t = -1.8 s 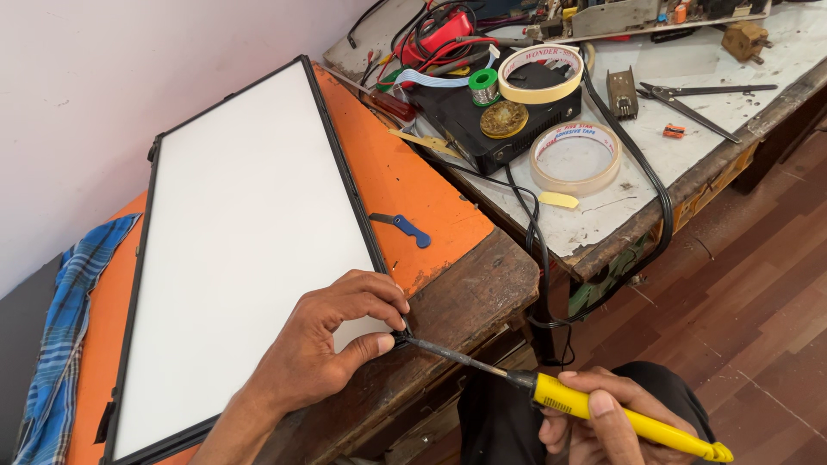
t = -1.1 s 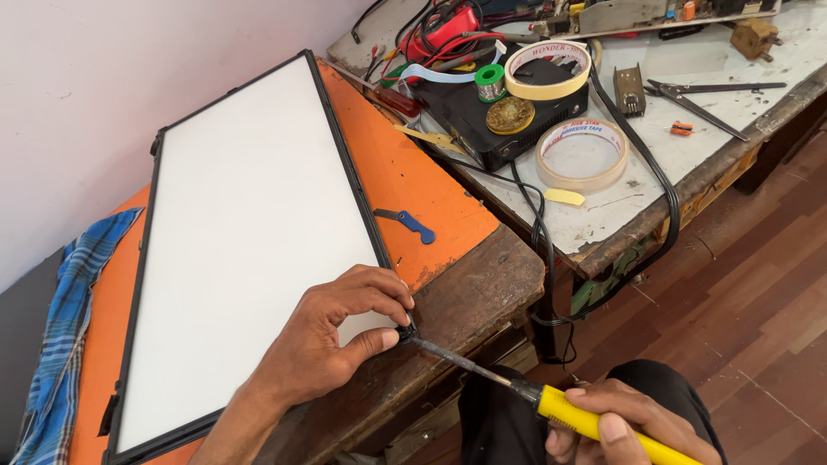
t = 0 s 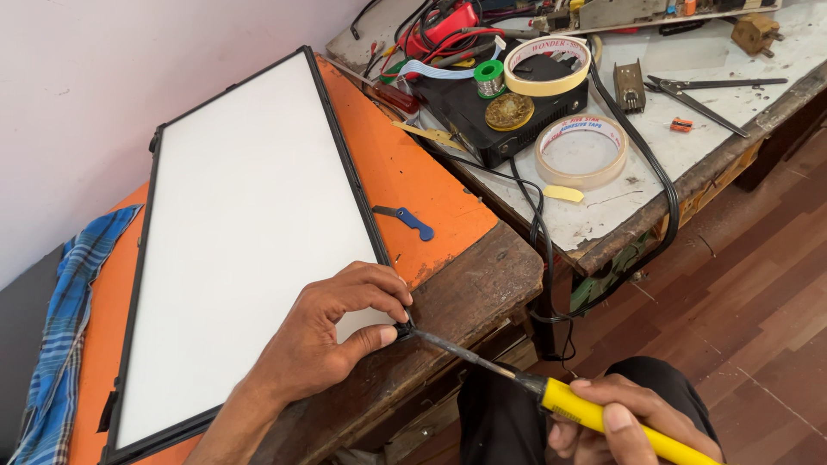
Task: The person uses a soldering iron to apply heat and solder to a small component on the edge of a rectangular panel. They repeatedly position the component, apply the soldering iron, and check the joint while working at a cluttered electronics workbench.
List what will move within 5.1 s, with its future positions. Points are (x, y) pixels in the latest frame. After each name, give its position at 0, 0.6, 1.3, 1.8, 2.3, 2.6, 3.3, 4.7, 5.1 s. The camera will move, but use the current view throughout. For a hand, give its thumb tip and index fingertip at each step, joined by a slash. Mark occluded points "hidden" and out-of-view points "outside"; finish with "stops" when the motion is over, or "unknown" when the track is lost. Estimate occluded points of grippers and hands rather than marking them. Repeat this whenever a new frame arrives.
yellow-handled soldering iron: (565, 400) (557, 397) (557, 391) (649, 356) (564, 379) (539, 390) (540, 392) (548, 386) (550, 388)
left hand: (393, 341)/(402, 329) (394, 340)/(405, 329) (395, 337)/(405, 325) (396, 336)/(405, 326) (382, 340)/(382, 318) (381, 344)/(375, 321) (385, 342)/(379, 324) (390, 340)/(387, 321) (391, 338)/(388, 319)
right hand: (619, 403)/(581, 391) (606, 395)/(575, 380) (604, 390)/(577, 377) (682, 369)/(676, 347) (603, 370)/(594, 362) (574, 382)/(565, 384) (581, 375)/(570, 385) (583, 371)/(571, 372) (581, 369)/(565, 374)

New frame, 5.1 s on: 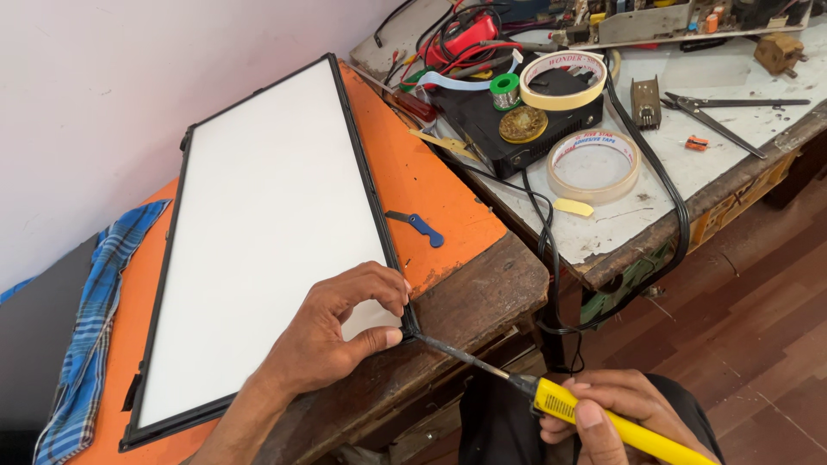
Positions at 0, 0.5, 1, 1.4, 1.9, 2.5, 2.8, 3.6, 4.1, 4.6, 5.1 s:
yellow-handled soldering iron: (557, 400) (560, 399) (561, 397) (559, 399) (550, 403) (564, 400) (563, 398) (717, 415) (718, 328) (657, 278) (635, 288)
left hand: (401, 341)/(398, 322) (403, 342)/(401, 323) (408, 339)/(405, 320) (409, 337)/(408, 319) (412, 338)/(408, 321) (410, 336)/(410, 318) (411, 336)/(408, 319) (415, 330)/(409, 308) (438, 320)/(439, 287) (450, 310)/(458, 273) (448, 305)/(457, 261)
right hand: (588, 384)/(573, 387) (598, 388)/(582, 387) (594, 392)/(580, 387) (599, 396)/(586, 390) (583, 400)/(574, 395) (601, 401)/(590, 393) (603, 396)/(591, 390) (781, 428)/(762, 411) (741, 322)/(740, 326) (652, 288)/(651, 275) (465, 319)/(469, 299)

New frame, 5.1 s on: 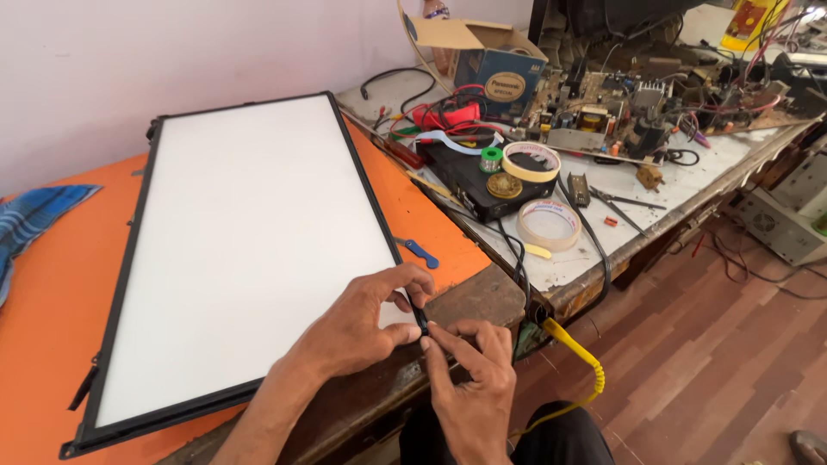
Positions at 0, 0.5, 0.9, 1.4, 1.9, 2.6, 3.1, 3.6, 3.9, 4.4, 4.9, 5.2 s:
yellow-handled soldering iron: (553, 328) (553, 328) (553, 328) (553, 328) (565, 335) (617, 187) (574, 174) (635, 280) (589, 404) (556, 412) (550, 413) (548, 414)
left hand: (417, 331)/(431, 292) (414, 335)/(425, 299) (408, 332)/(418, 301) (400, 332)/(411, 303) (400, 335)/(404, 311) (419, 346)/(434, 299) (423, 347)/(438, 299) (421, 343)/(435, 299) (417, 344)/(434, 294) stops
right hand: (427, 346)/(433, 327) (420, 343)/(423, 329) (430, 344)/(440, 320) (573, 356)/(565, 353) (569, 348)/(565, 336) (660, 188)/(642, 191) (595, 171)/(586, 186) (686, 304)/(679, 315) (636, 420)/(613, 405) (600, 435)/(585, 419) (594, 438)/(580, 424) (591, 436)/(578, 425)

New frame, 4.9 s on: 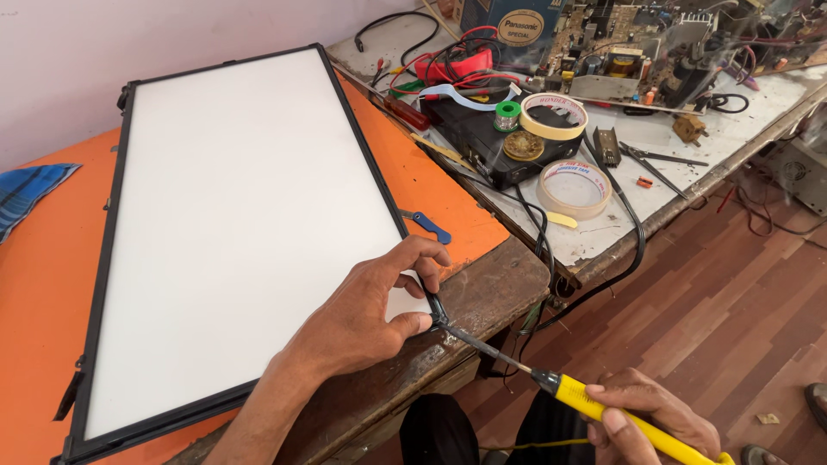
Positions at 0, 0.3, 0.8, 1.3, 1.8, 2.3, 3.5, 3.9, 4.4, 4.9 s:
yellow-handled soldering iron: (576, 394) (574, 395) (578, 396) (591, 398) (584, 404) (564, 410) stops
left hand: (429, 325)/(445, 269) (429, 325)/(444, 271) (427, 326)/(444, 273) (420, 334)/(435, 277) (412, 341)/(422, 285) stops
right hand: (616, 407)/(601, 393) (613, 406)/(599, 395) (615, 408)/(601, 395) (637, 404)/(608, 396) (600, 408)/(596, 402) (581, 413)/(575, 411) (585, 406)/(578, 411) (579, 405)/(573, 411) (579, 408)/(573, 416) (582, 406)/(577, 411)

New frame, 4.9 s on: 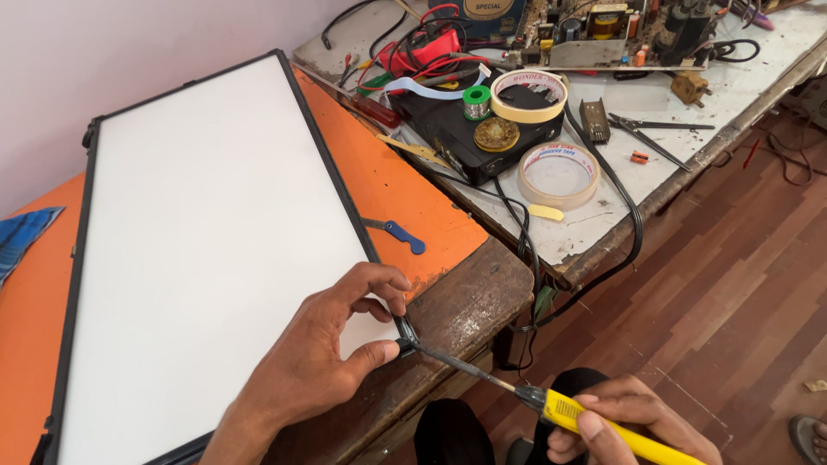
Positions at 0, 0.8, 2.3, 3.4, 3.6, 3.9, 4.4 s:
yellow-handled soldering iron: (565, 411) (746, 396) (806, 398) (800, 373) (791, 370) (744, 387) (729, 365)
left hand: (402, 353)/(409, 294) (404, 348)/(410, 309) (420, 330)/(431, 317) (417, 320)/(432, 267) (416, 319)/(438, 265) (420, 321)/(444, 268) (425, 322)/(457, 261)
right hand: (594, 399)/(590, 404) (812, 421)/(774, 405) (826, 351)/(759, 383) (826, 345)/(796, 346) (815, 344)/(799, 345) (790, 377)/(769, 364) (782, 383)/(753, 363)

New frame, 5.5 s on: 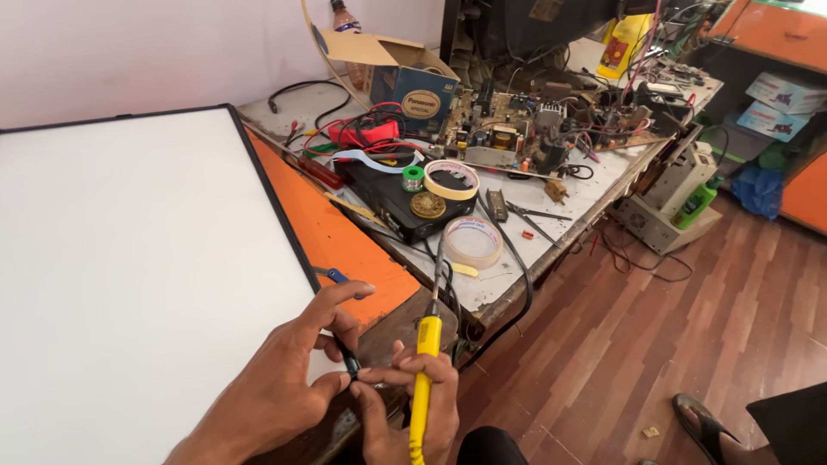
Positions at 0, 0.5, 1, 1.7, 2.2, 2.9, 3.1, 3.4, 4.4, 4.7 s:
yellow-handled soldering iron: (428, 340) (449, 298) (465, 215) (507, 422) (484, 423) (471, 422) (474, 422) (475, 422) (474, 350) (476, 352)
left hand: (344, 382)/(372, 288) (345, 373)/(368, 274) (338, 378)/(365, 279) (324, 384)/(344, 281) (323, 385)/(346, 282) (329, 384)/(347, 282) (327, 381)/(347, 281) (326, 380)/(345, 278) (325, 375)/(346, 275) (322, 382)/(341, 275)
right hand: (362, 384)/(407, 364) (436, 323)/(441, 299) (475, 205)/(467, 214) (531, 413)/(521, 407) (502, 424)/(497, 413) (488, 432)/(482, 414) (490, 434)/(484, 415) (494, 435)/(488, 419) (475, 358)/(476, 348) (471, 386)/(463, 378)

